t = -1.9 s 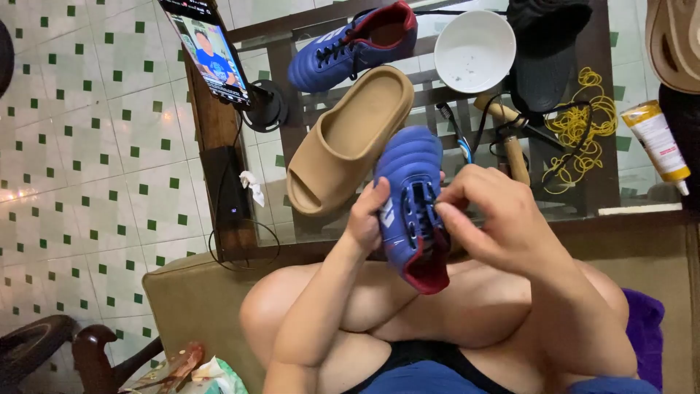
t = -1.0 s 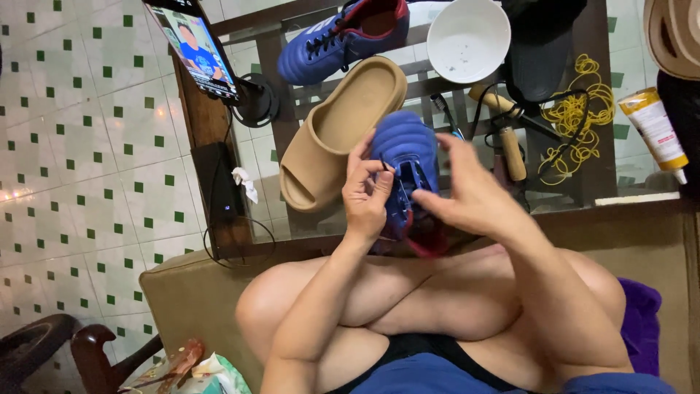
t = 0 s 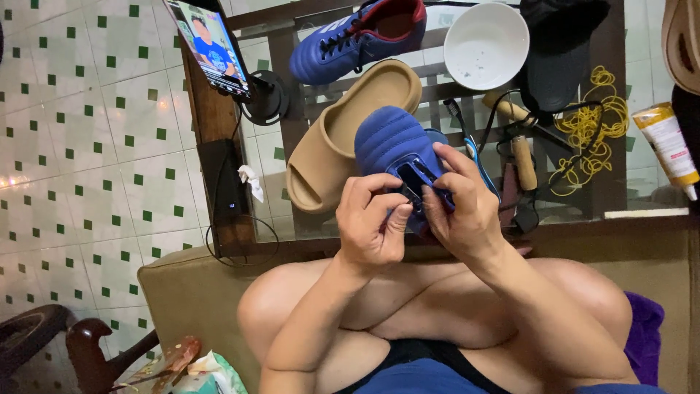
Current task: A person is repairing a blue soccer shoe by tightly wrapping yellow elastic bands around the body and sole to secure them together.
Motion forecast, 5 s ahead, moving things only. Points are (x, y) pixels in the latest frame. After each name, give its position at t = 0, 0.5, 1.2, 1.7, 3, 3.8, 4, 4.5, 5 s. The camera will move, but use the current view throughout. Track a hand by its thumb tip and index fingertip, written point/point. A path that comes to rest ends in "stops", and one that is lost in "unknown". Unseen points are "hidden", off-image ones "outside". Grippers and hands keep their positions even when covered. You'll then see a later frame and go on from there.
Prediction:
blue soccer shoe with red lining: (402, 173) (397, 174) (389, 180) (386, 180) (390, 192) (401, 206) (399, 207) (398, 212) (388, 202)
left hand: (411, 201)/(408, 203) (412, 201)/(417, 199) (400, 196)/(401, 205) (396, 193)/(403, 190) (382, 184)/(356, 146) (371, 189)/(389, 174) (370, 190)/(399, 175) (367, 192)/(414, 178) (342, 185)/(410, 167)
right hand: (424, 182)/(440, 183) (421, 184)/(424, 172) (417, 191)/(415, 180) (412, 198)/(411, 186) (419, 200)/(416, 181) (427, 182)/(423, 186) (437, 177)/(433, 185) (445, 193)/(448, 199) (450, 185)/(445, 185)

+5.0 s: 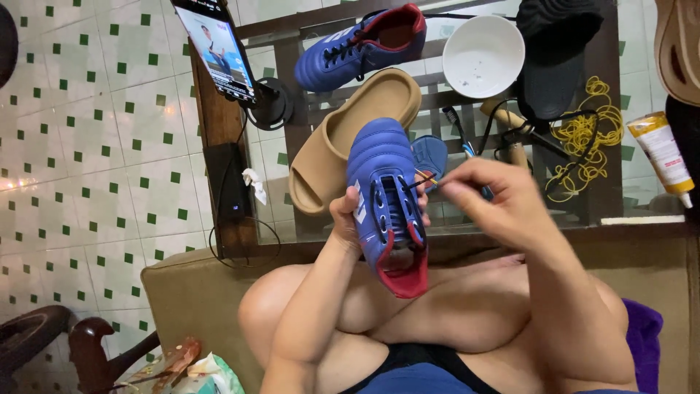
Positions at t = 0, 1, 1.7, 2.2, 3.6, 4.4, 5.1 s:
blue soccer shoe with red lining: (388, 204) (375, 192) (388, 206) (395, 209) (455, 214) (465, 191) (459, 195)
left hand: (343, 186)/(410, 170) (336, 179)/(396, 160) (349, 183)/(399, 171) (360, 177)/(402, 176) (419, 232)/(442, 176) (444, 242)/(431, 192) (432, 243)/(425, 195)
right hand: (448, 187)/(443, 187) (413, 227)/(421, 218) (415, 207)/(412, 187) (420, 192)/(418, 200) (509, 172)/(439, 133) (519, 146)/(454, 108) (517, 165)/(444, 119)

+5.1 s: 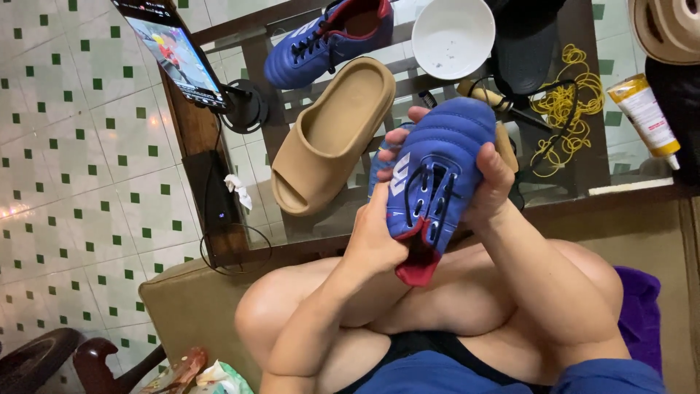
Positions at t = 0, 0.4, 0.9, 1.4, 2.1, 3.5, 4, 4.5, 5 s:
blue soccer shoe with red lining: (437, 186) (439, 182) (395, 188) (416, 93) (449, 113) (369, 165) (370, 160) (375, 168) (369, 171)
blue detached shoe sole: (380, 170) (380, 170) (380, 170) (380, 170) (388, 162) (319, 104) (320, 104) (330, 119) hidden
left hand: (417, 236)/(406, 188) (415, 229)/(393, 178) (381, 183)/(379, 179) (344, 180)/(335, 145) (395, 202)/(358, 165) (322, 170)/(350, 151) (367, 180)/(358, 147) (389, 195)/(358, 149) (344, 162)/(360, 160)
right hand: (488, 151)/(414, 109) (455, 169)/(434, 108) (410, 134)/(395, 115) (420, 151)/(435, 123) (470, 158)/(469, 112) (402, 198)/(383, 189) (410, 196)/(385, 175) (391, 197)/(385, 192) (422, 156)/(391, 129)

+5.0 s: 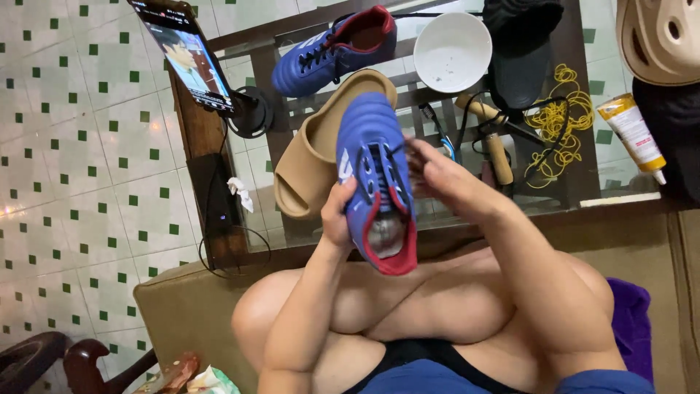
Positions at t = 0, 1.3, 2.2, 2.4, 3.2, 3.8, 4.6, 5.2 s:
blue soccer shoe with red lining: (375, 181) (396, 209) (381, 211) (379, 210) (385, 210) (386, 210) stops
blue detached shoe sole: hidden (402, 139) (383, 137) (378, 135) (384, 136) (387, 136) (395, 138) (395, 138)
yellow elastic band: hidden hidden hidden hidden (604, 106) (590, 106) (568, 105) (578, 103)
left hand: (352, 171)/(367, 170) (404, 189)/(389, 175) (381, 195)/(371, 162) (378, 194)/(368, 161) (382, 196)/(376, 168) (387, 196)/(378, 169) (392, 198)/(384, 174) (392, 197)/(384, 173)
right hand: (428, 167)/(398, 142) (421, 156)/(397, 141) (571, 81)/(577, 82) (604, 73)/(599, 74) (638, 66)/(635, 67) (602, 80)/(595, 98) (607, 89)/(589, 98) (593, 93)/(584, 109)

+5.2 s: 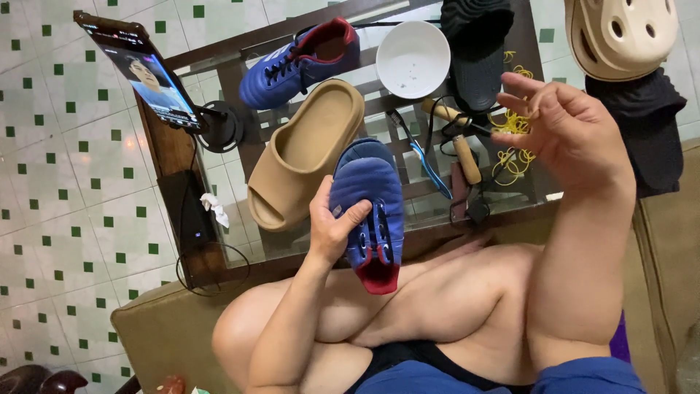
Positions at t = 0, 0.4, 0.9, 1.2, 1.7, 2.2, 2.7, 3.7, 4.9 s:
blue soccer shoe with red lining: (367, 221) (385, 252) (364, 264) (359, 262) (363, 259) (358, 258) (374, 237) (386, 245) (382, 253)
blue detached shoe sole: (365, 150) (401, 200) (373, 232) (372, 233) (376, 229) (371, 214) (378, 177) (365, 189) (367, 199)
yellow elastic band: (532, 109) (427, 186) (387, 220) (390, 221) (389, 219) hidden hidden (422, 186) (407, 194)
yellow elastic band: hidden hidden (459, 169) (462, 169) (534, 101) hidden hidden hidden hidden
left hand: (368, 207)/(359, 183) (369, 245)/(398, 209) (350, 240)/(382, 217) (344, 227)/(373, 223) (348, 242)/(385, 220) (352, 252)/(371, 218) (375, 230)/(372, 197) (378, 258)/(379, 184) (355, 262)/(371, 214)
right hand: (544, 100)/(538, 115) (444, 159)/(439, 179) (480, 138)/(474, 167) (462, 156)/(456, 158) (531, 106)/(548, 105) (385, 206)/(390, 210) (420, 152)/(426, 174) (382, 188)/(430, 211) (377, 214)/(418, 227)

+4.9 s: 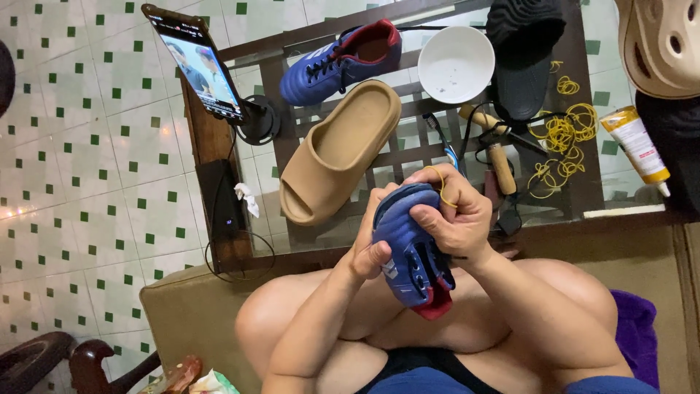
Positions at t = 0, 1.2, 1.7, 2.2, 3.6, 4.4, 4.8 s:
blue soccer shoe with red lining: (413, 250) (393, 221) (379, 236) (367, 238) (411, 225) (387, 237) (382, 244)
blue detached shoe sole: (402, 194) (400, 188) (411, 215) (359, 147) (419, 206) (387, 172) (374, 154)
yellow elastic band: (443, 192) (452, 189) (421, 198) (408, 227) hidden (385, 217) (394, 195)
left hand: (387, 256)/(404, 210) (395, 221)/(373, 185) (406, 231)/(403, 227) (357, 199)/(343, 170) (404, 225)/(420, 196) (391, 211)/(366, 180) (368, 202)/(354, 173)
right hand: (412, 210)/(451, 226) (446, 223)/(443, 159) (431, 252)/(424, 193) (473, 263)/(465, 263) (415, 245)/(423, 191) (412, 233)/(437, 235) (445, 190)/(457, 210)

